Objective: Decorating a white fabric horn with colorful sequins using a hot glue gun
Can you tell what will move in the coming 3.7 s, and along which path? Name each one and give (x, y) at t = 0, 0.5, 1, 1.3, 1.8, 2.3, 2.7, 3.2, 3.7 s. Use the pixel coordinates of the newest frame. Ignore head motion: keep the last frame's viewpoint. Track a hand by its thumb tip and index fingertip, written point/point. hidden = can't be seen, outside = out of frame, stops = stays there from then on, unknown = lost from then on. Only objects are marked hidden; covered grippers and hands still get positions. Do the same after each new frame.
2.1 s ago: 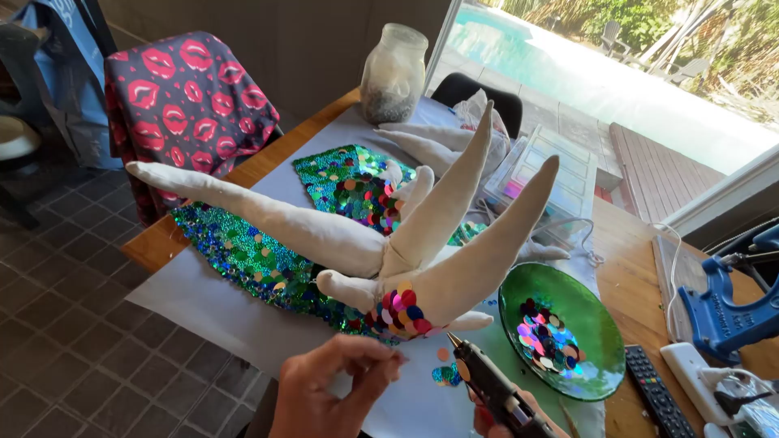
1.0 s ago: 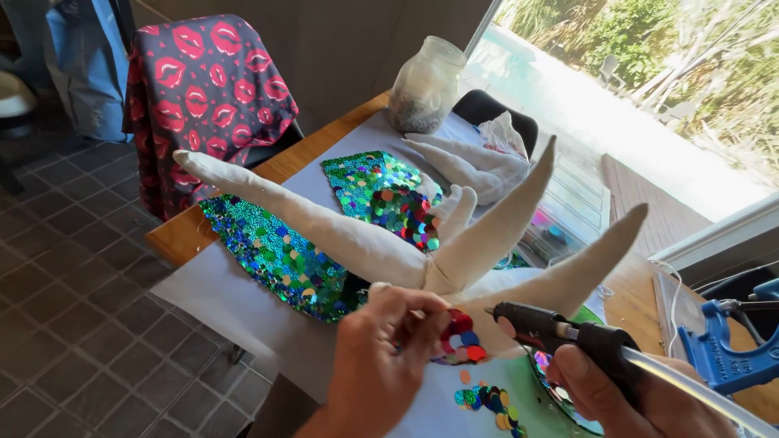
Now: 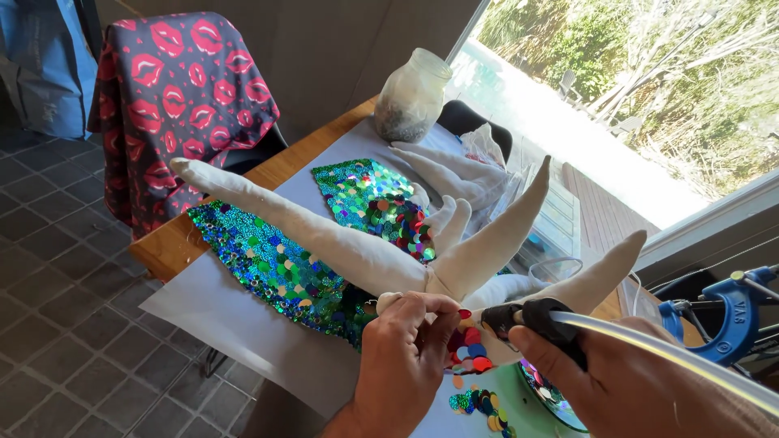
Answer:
black hot glue gun: (536, 326) (598, 338) (643, 356) (625, 347) (619, 347) (617, 348) (616, 353) (609, 353) (507, 406)
red sequin: (464, 314) (476, 318) (468, 316) (466, 317) (470, 318) (478, 320) stops
left hand: (454, 313)/(458, 309) (468, 317)/(470, 316) (464, 314)/(467, 315) (462, 312)/(467, 317) (469, 311)/(463, 307) (456, 344)/(483, 322) (444, 346)/(477, 327) (437, 368)/(448, 336) (424, 381)/(425, 359)
right hand: (518, 333)/(547, 369) (609, 295)/(571, 287) (580, 347)/(596, 331) (555, 339)/(586, 325) (543, 334)/(570, 330) (546, 333)/(576, 332) (547, 333)/(574, 331) (551, 334)/(566, 332) (517, 422)/(506, 415)

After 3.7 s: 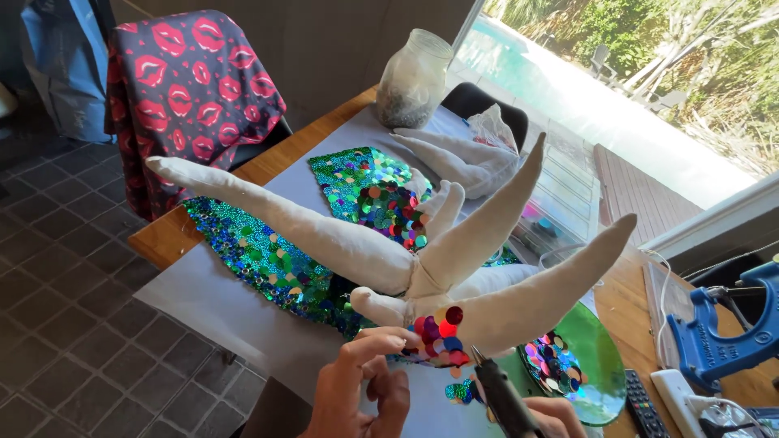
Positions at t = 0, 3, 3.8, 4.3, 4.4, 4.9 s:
black hot glue gun: (505, 402) (600, 370) (592, 367) (588, 366) stops
left hand: (401, 374)/(400, 352) (473, 330)/(467, 319) (441, 352)/(467, 317) (407, 385)/(437, 371) (406, 393)/(435, 369) (415, 417)/(433, 363)
right hand: (514, 419)/(505, 411) (571, 362)/(550, 336) unknown

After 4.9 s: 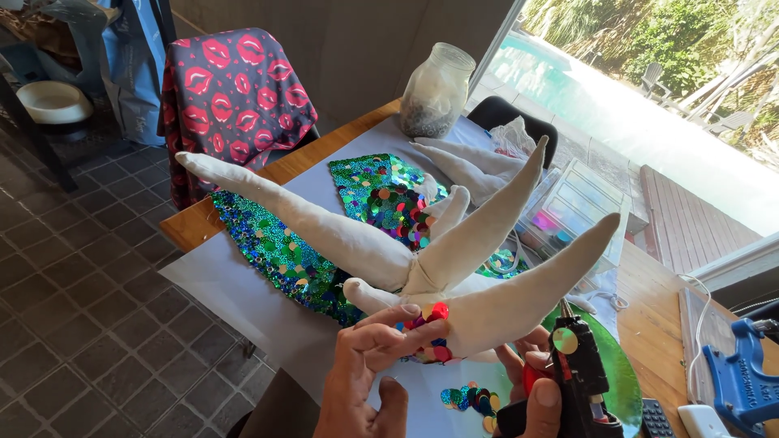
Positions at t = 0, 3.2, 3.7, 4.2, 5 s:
black hot glue gun: (577, 380) hidden hidden outside (482, 403)
dark red sequin: hidden hidden (483, 387) (498, 400) (416, 425)
left hand: (389, 406)/(405, 351) (473, 419)/(474, 393) (507, 392)/(499, 396) (500, 403)/(497, 403) (419, 426)/(407, 437)

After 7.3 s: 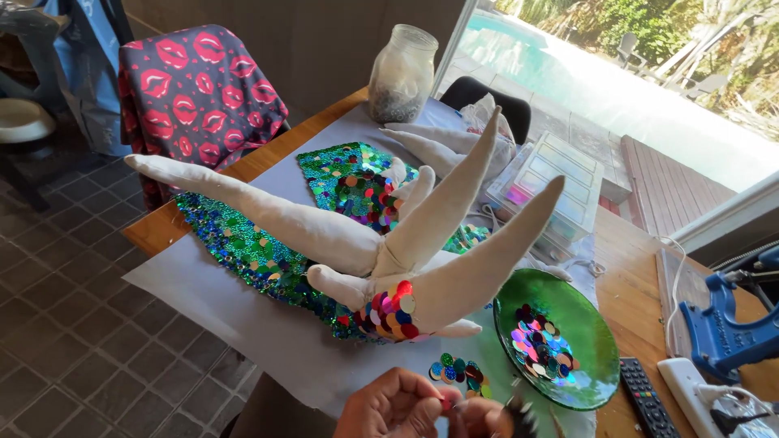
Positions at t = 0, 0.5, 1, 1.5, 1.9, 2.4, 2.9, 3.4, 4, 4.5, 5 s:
black hot glue gun: (521, 419) (552, 404) (551, 376) (550, 338) (521, 333) (520, 331) (520, 336) (523, 339) (523, 342) (523, 341) (531, 352)
dark red sequin: (447, 397) (432, 407) (434, 414) (410, 329) (412, 325) stops
left hand: (440, 397)/(438, 399) (441, 424)/(441, 377) (438, 426)/(430, 392) (406, 331)/(405, 318) (410, 326)/(405, 317) (409, 320)/(400, 313) (382, 332)/(388, 315) (382, 350)/(403, 318) (376, 353)/(408, 321) (364, 354)/(398, 324) (361, 359)/(391, 327)
right hand: (490, 404)/(472, 409) (472, 403)/(502, 391) unknown

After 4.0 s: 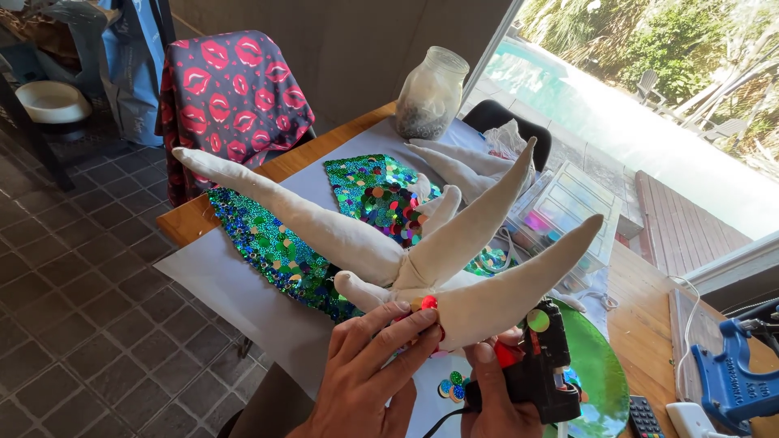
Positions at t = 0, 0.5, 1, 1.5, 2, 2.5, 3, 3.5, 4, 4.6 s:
black hot glue gun: (542, 363) (542, 362) (551, 373) outside outside outside outside outside (517, 428) (497, 402)
crimson sequin: hidden hidden hidden hidden hidden hidden hidden hidden outside (423, 349)
left hand: (404, 356)/(438, 328) (391, 355)/(428, 329) (389, 360)/(422, 331) (469, 413)/(457, 420) (481, 432)/(474, 412) (488, 411)/(487, 398) (473, 390)/(482, 386) (482, 400)/(479, 399) (457, 437)/outside (426, 366)/(429, 353)
right hand: (477, 343)/(507, 331) (481, 344)/(506, 332) (496, 356)/(513, 346) outside/(566, 436) outside outside outside outside outside/(486, 430) (485, 404)/(473, 409)

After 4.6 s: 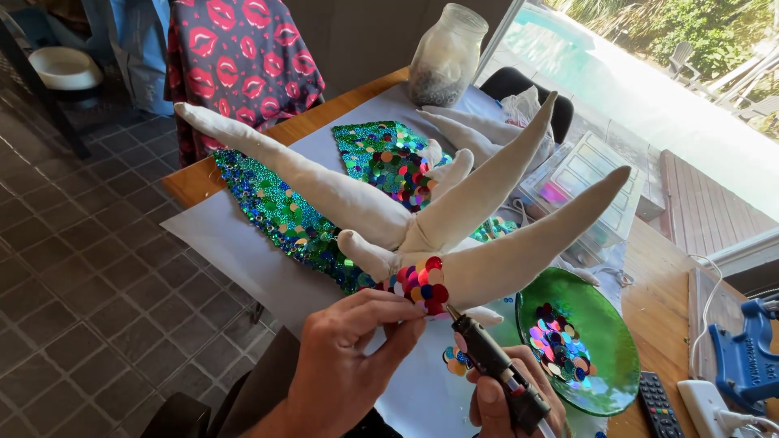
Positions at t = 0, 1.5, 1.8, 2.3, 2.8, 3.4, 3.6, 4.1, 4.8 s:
black hot glue gun: (497, 365) (537, 333) (541, 338) (542, 325) (543, 326) (542, 331) (553, 338) outside (590, 435)
crimson sequin: (421, 308) (445, 304) stops
left hand: (423, 325)/(426, 312) (443, 307)/(432, 295) (423, 301)/(418, 293) (412, 313)/(439, 300) (407, 319)/(441, 308) (393, 312)/(446, 304) (400, 325)/(440, 311) (468, 377)/(453, 385) (459, 375)/(461, 361)
right hand: (484, 366)/(472, 372) (514, 331)/(512, 314) (502, 327)/(518, 311) (468, 314)/(506, 293) (476, 313)/(511, 295) (480, 321)/(506, 300) (495, 327)/(515, 308) (592, 429)/(560, 410) (550, 435)/(556, 411)

